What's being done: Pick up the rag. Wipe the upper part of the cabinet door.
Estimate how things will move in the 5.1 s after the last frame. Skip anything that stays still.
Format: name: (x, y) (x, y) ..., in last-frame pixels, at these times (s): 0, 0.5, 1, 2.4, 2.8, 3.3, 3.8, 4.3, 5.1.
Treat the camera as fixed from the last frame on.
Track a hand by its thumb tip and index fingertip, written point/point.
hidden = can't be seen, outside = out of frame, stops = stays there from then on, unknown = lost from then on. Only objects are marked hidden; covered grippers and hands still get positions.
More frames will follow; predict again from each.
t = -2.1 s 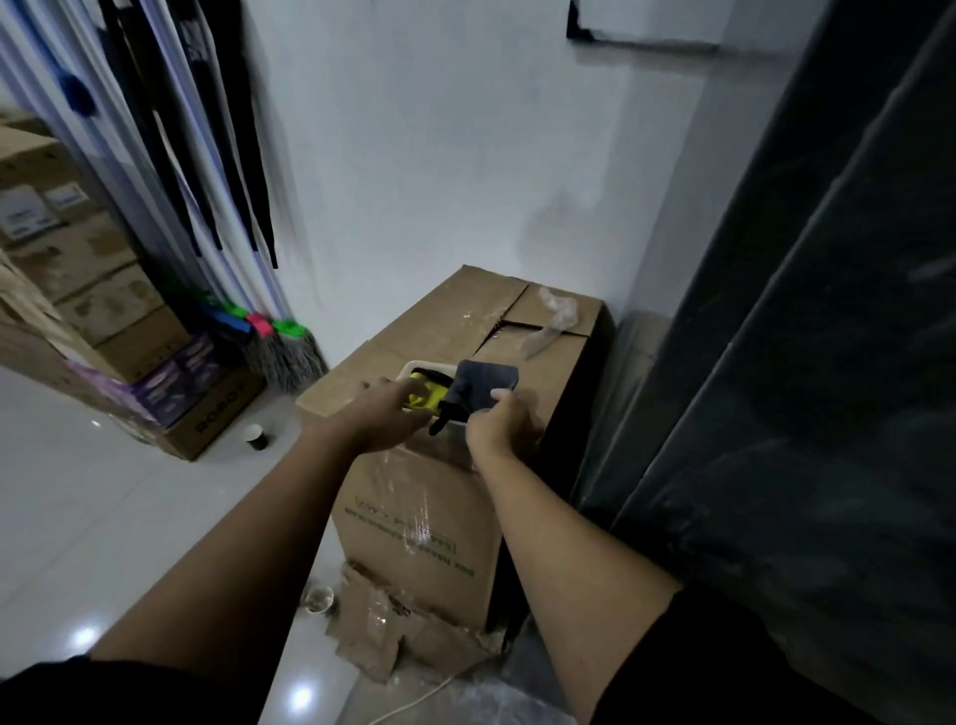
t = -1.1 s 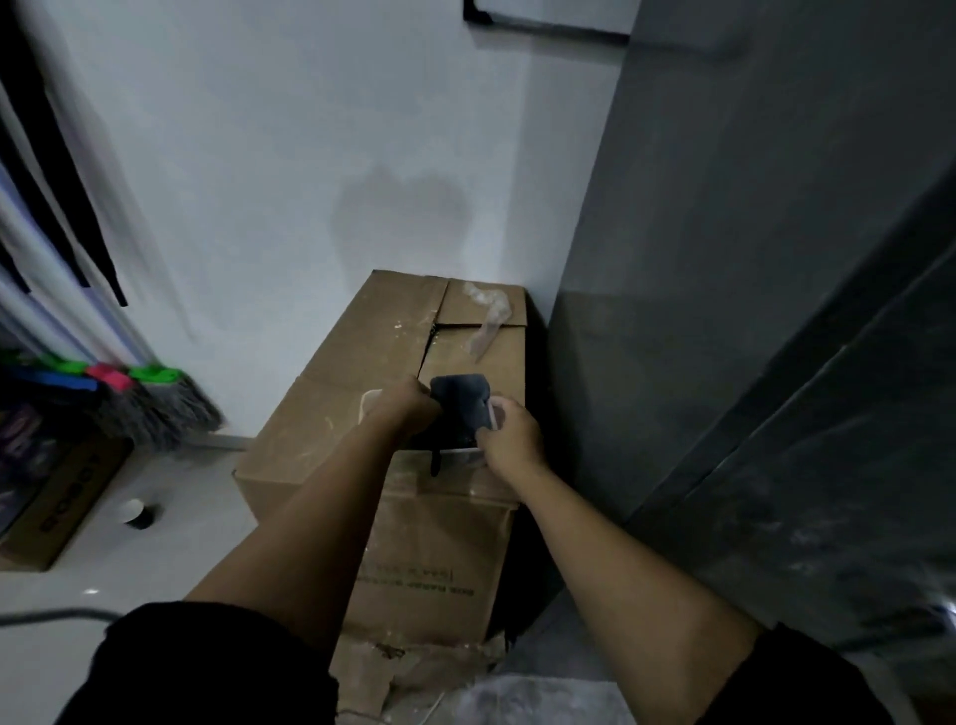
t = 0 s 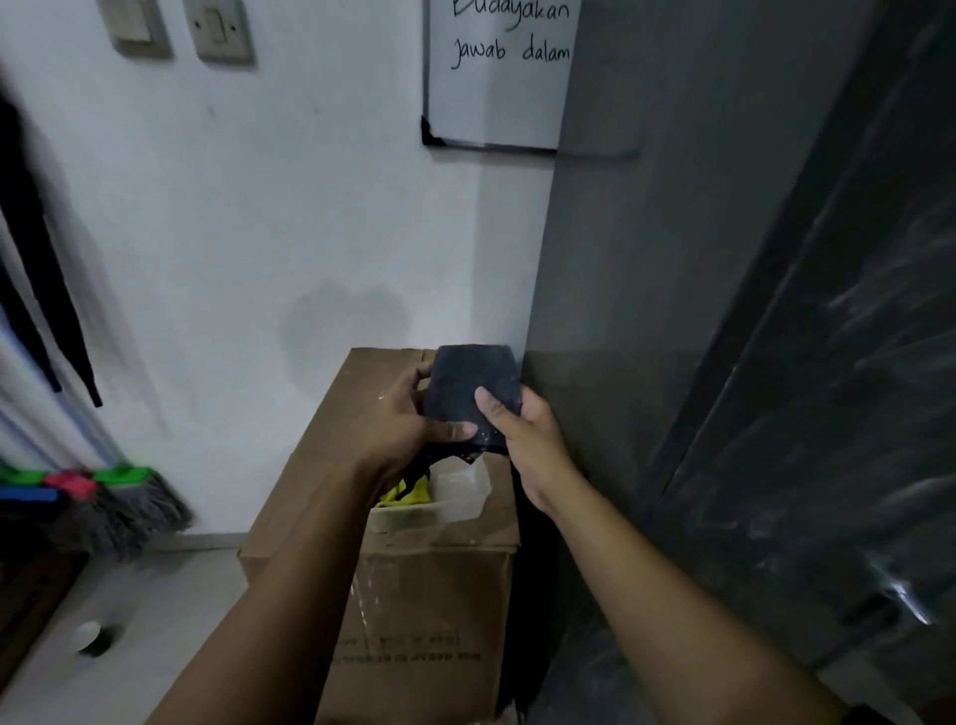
dark grey rag: (472, 393) (532, 384) outside outside outside outside outside outside hidden
left hand: (477, 437)/(455, 377) (588, 447)/(540, 369) outside outside outside outside outside outside unknown
right hand: (480, 393)/(478, 384) (551, 414)/(533, 390) outside unknown

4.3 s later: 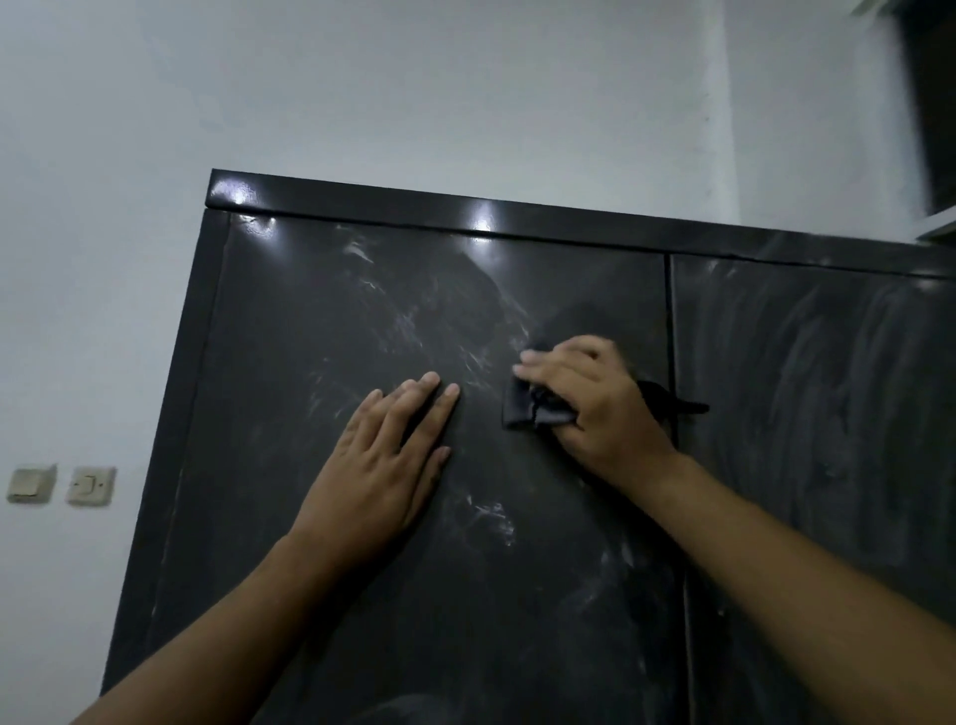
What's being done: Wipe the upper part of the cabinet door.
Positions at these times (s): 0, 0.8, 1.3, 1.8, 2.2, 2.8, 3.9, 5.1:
dark grey rag: (544, 399) (564, 316) (569, 326) (570, 352) (506, 369) (492, 335) (362, 344) (360, 324)
left hand: (441, 448)/(442, 386) (438, 393)/(453, 347) (402, 267)/(411, 208) (371, 235)/(422, 180) (347, 264)/(417, 187) (343, 250)/(401, 182) (339, 245)/(403, 192) (202, 286)/(272, 192)
right hand: (546, 394)/(524, 362) (572, 324)/(549, 291) (567, 317)/(550, 302) (569, 347)/(545, 334) (498, 371)/(477, 350) (500, 339)/(469, 311) (362, 345)/(335, 323) (379, 322)/(334, 304)

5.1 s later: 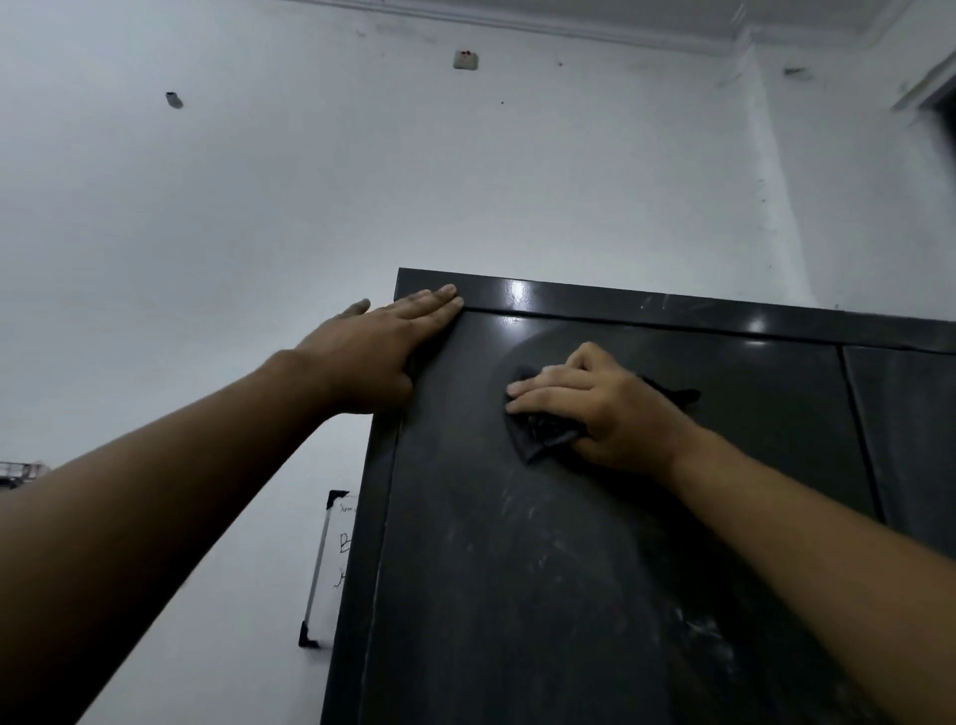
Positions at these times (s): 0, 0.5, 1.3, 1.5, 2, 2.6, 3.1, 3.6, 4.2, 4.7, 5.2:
dark grey rag: (541, 417) (513, 431) (545, 351) (504, 446) (644, 316) (675, 302) (679, 377) (659, 388) (636, 398) (430, 456) (433, 327)
left hand: (391, 379)/(461, 290) (393, 380)/(451, 305) (394, 378)/(452, 306) (395, 374)/(449, 306) (387, 379)/(454, 301) (429, 378)/(449, 310) (428, 375)/(441, 306) (433, 391)/(447, 312) (475, 385)/(398, 317) (388, 394)/(413, 379) (388, 393)/(416, 373)
right hand: (558, 414)/(517, 397) (537, 423)/(490, 398) (570, 370)/(534, 324) (528, 448)/(486, 418) (687, 331)/(644, 288) (716, 334)/(675, 283) (724, 378)/(656, 350) (698, 396)/(632, 370) (663, 404)/(612, 371) (443, 460)/(399, 445) (453, 340)/(422, 297)

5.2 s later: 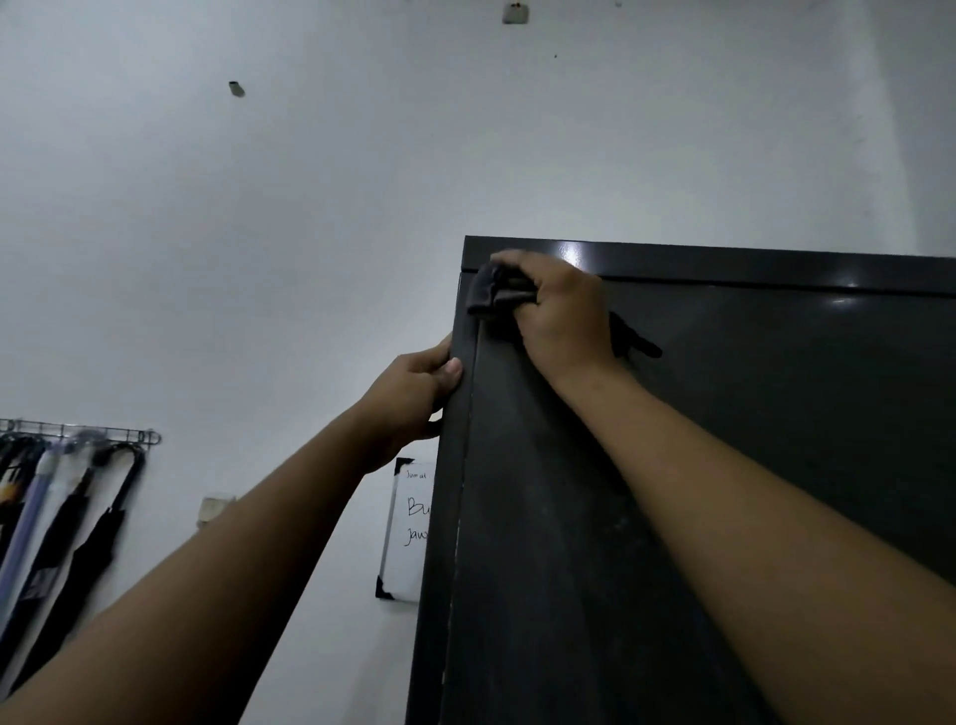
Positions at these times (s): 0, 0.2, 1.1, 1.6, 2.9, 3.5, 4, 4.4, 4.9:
dark grey rag: (502, 293) (480, 342) (498, 303) (514, 321) (632, 411) (604, 420) (561, 455) (517, 466) (481, 504)
left hand: (459, 360)/(484, 340) (457, 373)/(479, 342) (453, 396)/(478, 338) (455, 400)/(484, 339) (494, 385)/(504, 293) (483, 385)/(497, 295) (476, 388)/(504, 309) (464, 396)/(501, 319) (459, 401)/(499, 335)
right hand: (522, 306)/(490, 263) (502, 353)/(459, 331) (519, 297)/(474, 282) (534, 322)/(491, 303) (658, 426)/(635, 394) (610, 437)/(597, 410) (557, 464)/(546, 440) (517, 468)/(508, 436) (487, 515)/(476, 481)

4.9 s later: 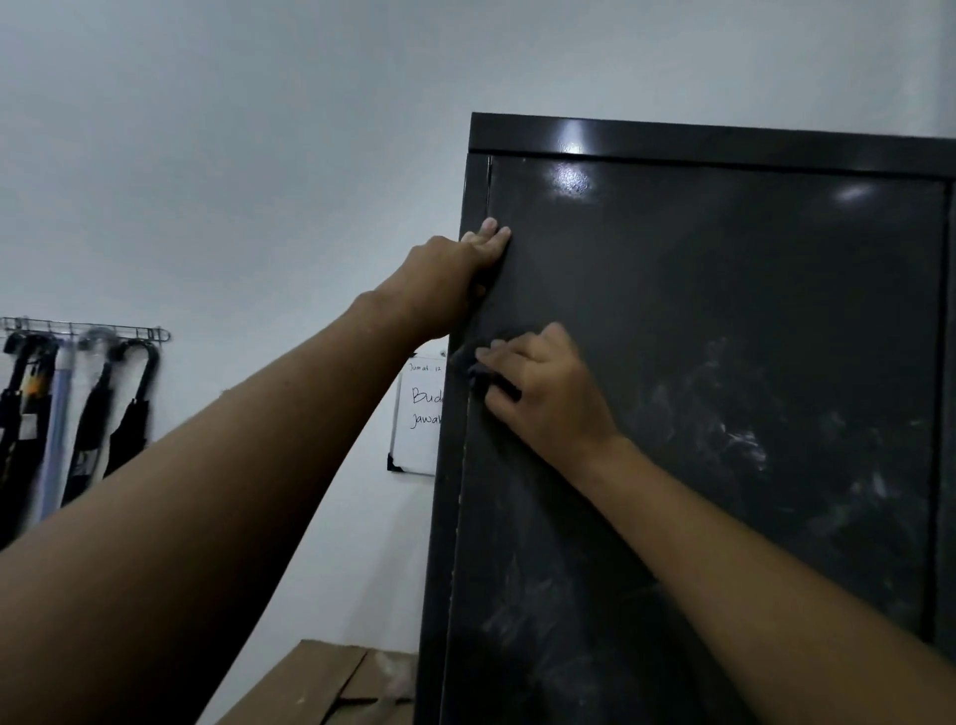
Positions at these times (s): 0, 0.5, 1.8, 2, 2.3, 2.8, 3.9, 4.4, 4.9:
dark grey rag: (490, 369) (467, 431) (750, 316) (770, 292) (768, 315) (766, 275) (711, 358) (732, 280) (665, 351)
left hand: (470, 281)/(507, 217) (456, 286)/(504, 218) (636, 296)/(653, 249) (653, 309)/(663, 274) (647, 313)/(666, 273) (645, 311)/(669, 270) (663, 305)/(675, 261) (603, 284)/(650, 228) (594, 278)/(595, 233)
right hand: (496, 378)/(485, 350) (476, 458)/(461, 435) (769, 326)/(746, 302) (776, 319)/(760, 289) (781, 330)/(763, 308) (785, 281)/(762, 260) (718, 371)/(703, 346) (750, 288)/(732, 264) (674, 356)/(654, 338)

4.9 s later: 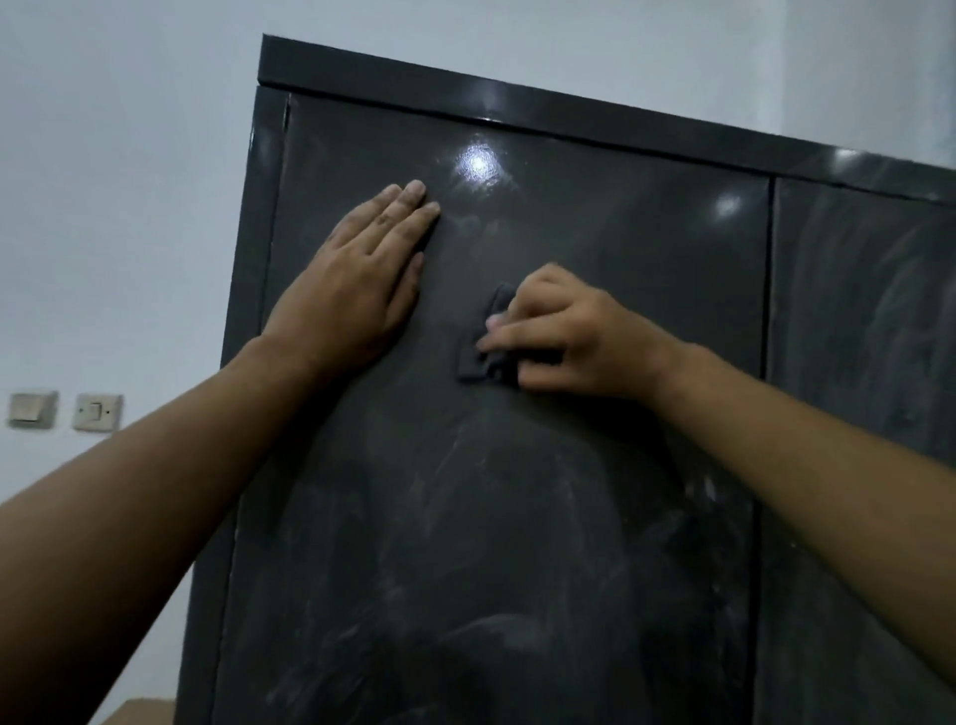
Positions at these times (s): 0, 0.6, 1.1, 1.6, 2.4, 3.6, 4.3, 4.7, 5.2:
dark grey rag: (497, 344) (554, 194) (499, 204) (458, 283) (495, 341) (643, 400) (651, 400) (687, 474) (703, 505)
left hand: (417, 255)/(421, 202) (405, 257)/(409, 191) (398, 261)/(408, 193) (401, 259)/(416, 211) (491, 352)/(490, 300) (679, 403)/(670, 372) (690, 370)/(671, 349) (729, 468)/(708, 445) (756, 503)/(728, 480)
right hand: (508, 351)/(486, 329) (564, 207)/(549, 180) (515, 220)/(495, 193) (458, 294)/(453, 264) (616, 260)/(578, 244) (697, 292)/(681, 242) (730, 296)/(685, 256) (731, 301)/(676, 264) (733, 303)/(678, 266)

